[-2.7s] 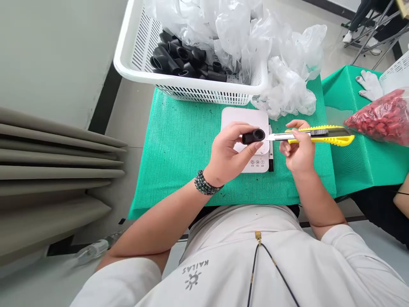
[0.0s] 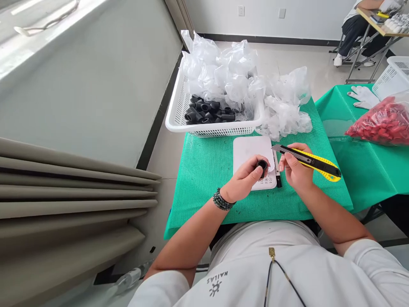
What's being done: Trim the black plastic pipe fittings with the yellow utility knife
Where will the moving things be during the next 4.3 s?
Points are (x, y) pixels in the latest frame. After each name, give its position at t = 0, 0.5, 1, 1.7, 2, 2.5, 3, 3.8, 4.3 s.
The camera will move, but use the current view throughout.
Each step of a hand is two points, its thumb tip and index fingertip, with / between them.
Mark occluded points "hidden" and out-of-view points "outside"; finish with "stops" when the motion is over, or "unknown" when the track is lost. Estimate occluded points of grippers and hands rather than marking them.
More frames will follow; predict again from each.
black plastic pipe fitting: (261, 167) (258, 164) (262, 167) (260, 171) (260, 171) (262, 172) (263, 172) (264, 172) (252, 161)
yellow and black utility knife: (310, 160) (312, 161) (313, 168) (311, 172) (312, 173) (310, 175) (309, 176) (307, 174) (328, 162)
left hand: (264, 169)/(268, 169) (269, 169)/(268, 160) (268, 171)/(269, 164) (271, 176)/(269, 167) (270, 176)/(269, 168) (272, 177)/(270, 169) (272, 176)/(270, 169) (268, 173)/(270, 166) (262, 164)/(258, 156)
right hand: (286, 153)/(289, 149) (289, 157)/(287, 153) (280, 164)/(283, 162) (279, 168)/(282, 166) (279, 167)/(282, 166) (281, 168)/(284, 167) (282, 169)/(284, 168) (281, 169)/(282, 168) (297, 156)/(302, 152)

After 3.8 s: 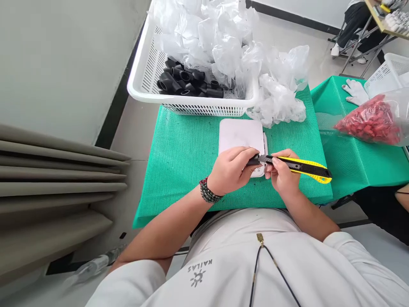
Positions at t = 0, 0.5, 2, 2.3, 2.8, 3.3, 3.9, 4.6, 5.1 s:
black plastic pipe fitting: (253, 160) (241, 148) (245, 129) (247, 127) (248, 110) (247, 93) (246, 101) (261, 100) (246, 87)
yellow and black utility knife: (298, 166) (321, 156) (341, 108) (346, 111) (331, 96) (327, 85) (324, 92) (321, 86) (321, 87)
left hand: (258, 163)/(261, 155) (252, 151)/(249, 143) (253, 140)/(250, 135) (257, 138)/(253, 134) (263, 120)/(252, 112) (263, 101)/(259, 83) (270, 106)/(268, 95) (272, 107)/(279, 79) (279, 91)/(269, 74)
right hand: (272, 159)/(273, 158) (291, 146)/(295, 143) (331, 121)/(317, 108) (330, 127)/(322, 106) (340, 108)/(313, 84) (384, 67)/(326, 74) (384, 85)/(321, 82) (377, 50)/(327, 70) (375, 58)/(330, 72)

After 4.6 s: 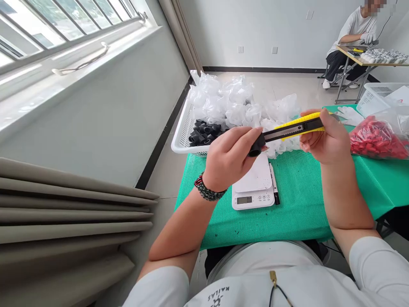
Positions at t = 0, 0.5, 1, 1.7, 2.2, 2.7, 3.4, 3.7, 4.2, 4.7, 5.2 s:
black plastic pipe fitting: (257, 145) (245, 141) (252, 146) (259, 143) (256, 145) (258, 151) (257, 148) (264, 147) (261, 148) (261, 161) (266, 166)
yellow and black utility knife: (299, 127) (298, 130) (302, 130) (311, 132) (310, 135) (306, 136) (314, 136) (312, 137) (317, 138) (317, 145) (323, 147)
left hand: (265, 147)/(266, 131) (264, 142)/(260, 129) (272, 153)/(257, 120) (269, 148)/(264, 134) (259, 135)/(262, 141) (267, 151)/(270, 137) (272, 156)/(263, 121) (269, 154)/(271, 138) (271, 153)/(270, 141) (268, 159)/(281, 140) (273, 166)/(285, 149)
right hand: (325, 105)/(302, 116) (322, 112)/(302, 118) (348, 103)/(302, 118) (319, 122)/(307, 125) (315, 123)/(303, 126) (309, 122)/(299, 130) (317, 121)/(305, 131) (316, 122)/(307, 132) (318, 125)/(307, 134) (323, 134)/(301, 137) (298, 143)/(296, 146)

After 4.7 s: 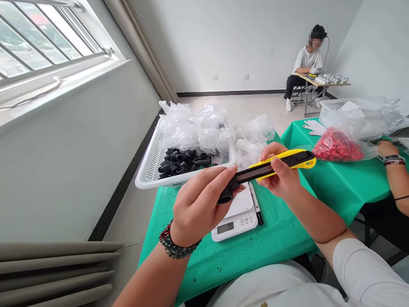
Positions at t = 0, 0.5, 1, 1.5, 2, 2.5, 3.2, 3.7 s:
black plastic pipe fitting: (228, 190) (234, 193) (225, 192) (226, 181) (232, 176) (223, 178) stops
left hand: (237, 185)/(241, 168) (242, 191)/(248, 175) (242, 194)/(240, 179) (243, 184)/(234, 158) (241, 179)/(235, 170) (236, 176)/(235, 170) (229, 163)/(234, 161) (236, 181)/(229, 172)
right hand: (275, 158)/(265, 159) (258, 168)/(262, 168) (256, 169)/(259, 170) (256, 163)/(260, 166) (252, 156)/(257, 160) (251, 159)/(256, 161) (242, 164)/(250, 168) (244, 163)/(252, 165)

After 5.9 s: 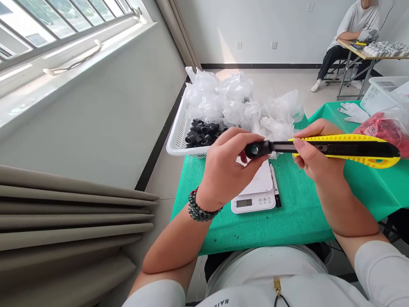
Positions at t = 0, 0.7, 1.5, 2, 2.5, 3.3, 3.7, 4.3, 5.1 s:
black plastic pipe fitting: (258, 149) (260, 153) (267, 154) (271, 164) (257, 151) (268, 154) (273, 176) (272, 174) (258, 150)
yellow and black utility knife: hidden (331, 145) (327, 139) (320, 138) (323, 147) (331, 144) (332, 148) (335, 151) (331, 171)
left hand: (268, 153)/(264, 142) (280, 161)/(272, 141) (262, 153)/(281, 143) (274, 165)/(280, 159) (274, 161)/(265, 146) (260, 153)/(281, 142) (273, 174)/(285, 172) (282, 175)/(283, 167) (271, 148)/(268, 145)

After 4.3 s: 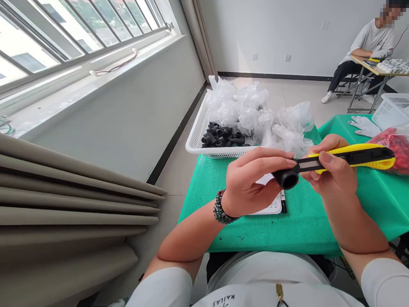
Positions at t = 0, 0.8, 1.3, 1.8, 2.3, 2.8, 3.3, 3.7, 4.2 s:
black plastic pipe fitting: (287, 175) (275, 153) (273, 150) (277, 155) (276, 155) (274, 152) (274, 157) (276, 160) (277, 163)
yellow and black utility knife: (346, 159) (342, 176) (379, 164) (361, 159) (360, 156) (359, 152) (362, 153) (344, 147) (343, 148)
left hand: (296, 177)/(298, 168) (288, 151)/(283, 150) (277, 151)/(281, 140) (281, 157)/(291, 145) (285, 159)/(286, 146) (288, 160)/(280, 150) (291, 158)/(282, 160) (288, 157)/(285, 165) (286, 158)/(280, 167)
right hand: (318, 153)/(318, 156) (302, 167)/(309, 163) (345, 153)/(344, 152) (328, 149)/(326, 151) (332, 145)/(329, 147) (359, 145)/(335, 132) (319, 143)/(328, 141) (324, 136)/(305, 135) (313, 145)/(302, 140)

